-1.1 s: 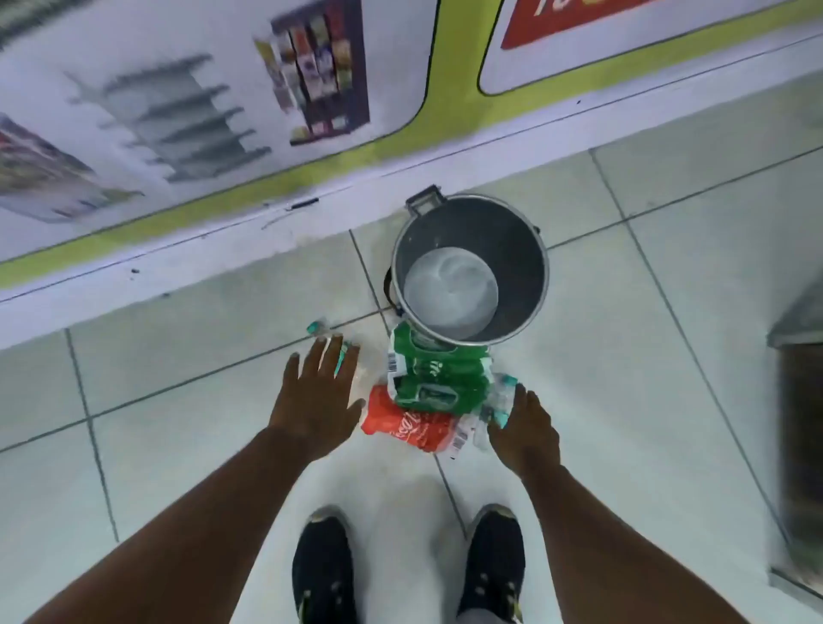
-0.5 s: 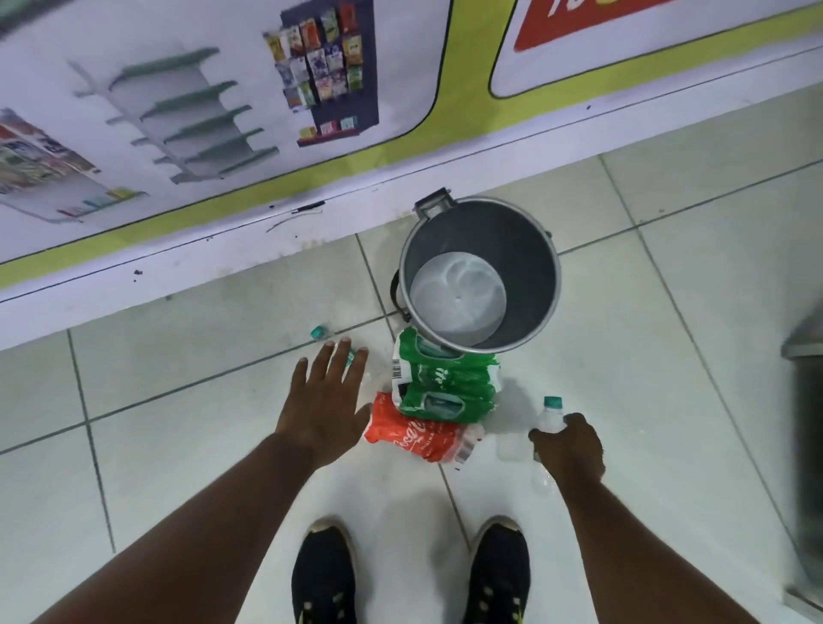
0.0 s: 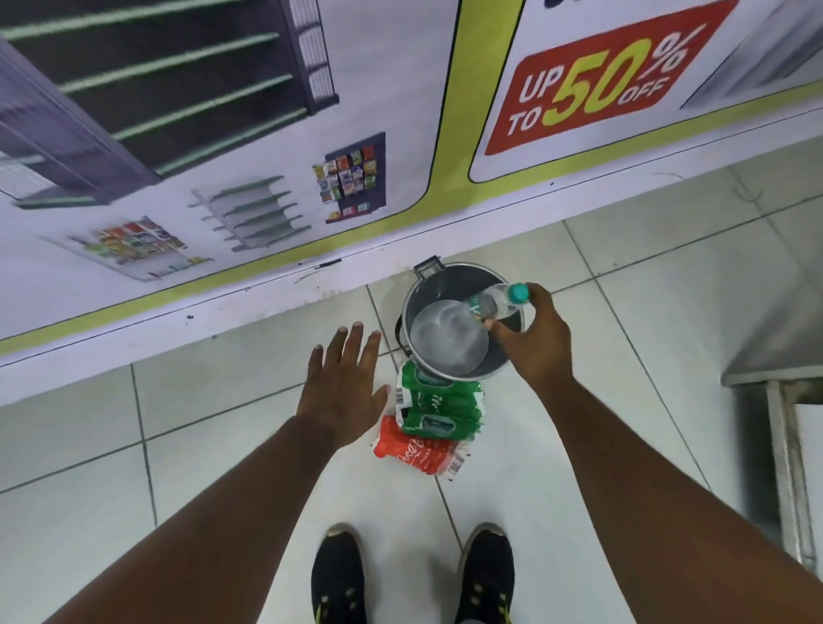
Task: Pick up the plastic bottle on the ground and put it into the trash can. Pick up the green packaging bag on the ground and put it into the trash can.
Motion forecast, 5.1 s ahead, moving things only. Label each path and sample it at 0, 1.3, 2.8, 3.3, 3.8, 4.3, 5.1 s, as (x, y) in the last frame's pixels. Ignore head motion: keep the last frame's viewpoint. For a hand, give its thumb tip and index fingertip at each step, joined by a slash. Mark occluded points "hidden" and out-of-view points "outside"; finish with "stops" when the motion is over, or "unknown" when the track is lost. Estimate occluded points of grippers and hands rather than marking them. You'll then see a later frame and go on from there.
clear plastic bottle with teal cap: (492, 304) (434, 351) (434, 351) (434, 351) (434, 351) (434, 351) hidden
clear plastic bottle with teal cap: hidden (342, 378) (455, 333) (455, 333) (455, 333) (455, 333) hidden
green packaging bag: (440, 405) (440, 405) (427, 400) (409, 389) (397, 387) (446, 313) (450, 341)
left hand: (388, 381)/(374, 328) (305, 400)/(284, 366) (374, 416)/(363, 377) (381, 430)/(358, 386) (403, 401)/(402, 370) (372, 420)/(364, 370) (353, 434)/(353, 392)
right hand: (488, 325)/(522, 291) (346, 396)/(354, 374) (432, 431)/(427, 378) (419, 412)/(421, 390) (391, 400)/(408, 368) (466, 327)/(467, 302) (412, 479)/(421, 430)

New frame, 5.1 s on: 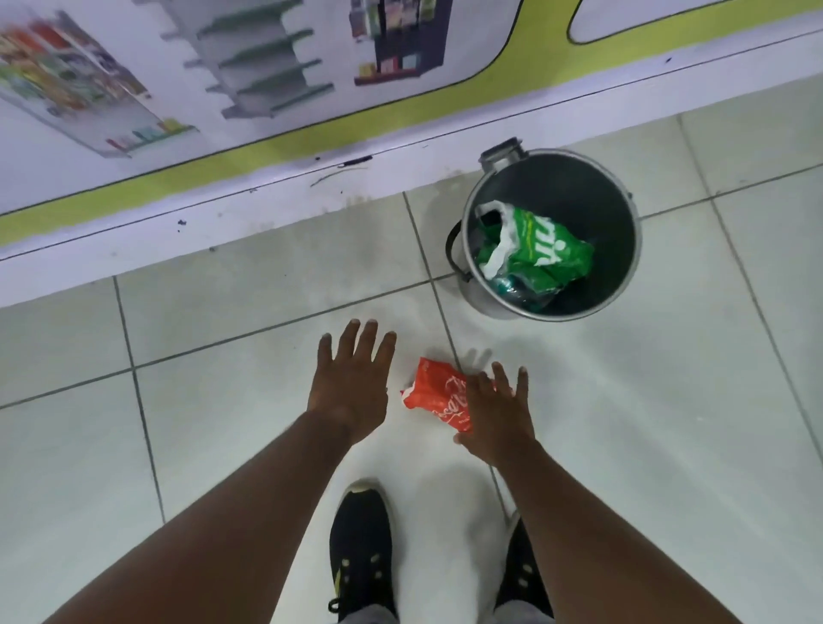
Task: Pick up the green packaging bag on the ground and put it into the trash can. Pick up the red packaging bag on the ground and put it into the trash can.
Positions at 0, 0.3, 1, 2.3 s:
red Coca-Cola packaging bag: (445, 394) (452, 401) (595, 169) (555, 239)
left hand: (387, 381)/(388, 326) (367, 389)/(364, 342) (440, 317)/(422, 234) (398, 346)/(384, 282)
right hand: (457, 440)/(470, 380) (459, 411)/(458, 398) (629, 183)/(618, 144) (524, 287)/(512, 236)

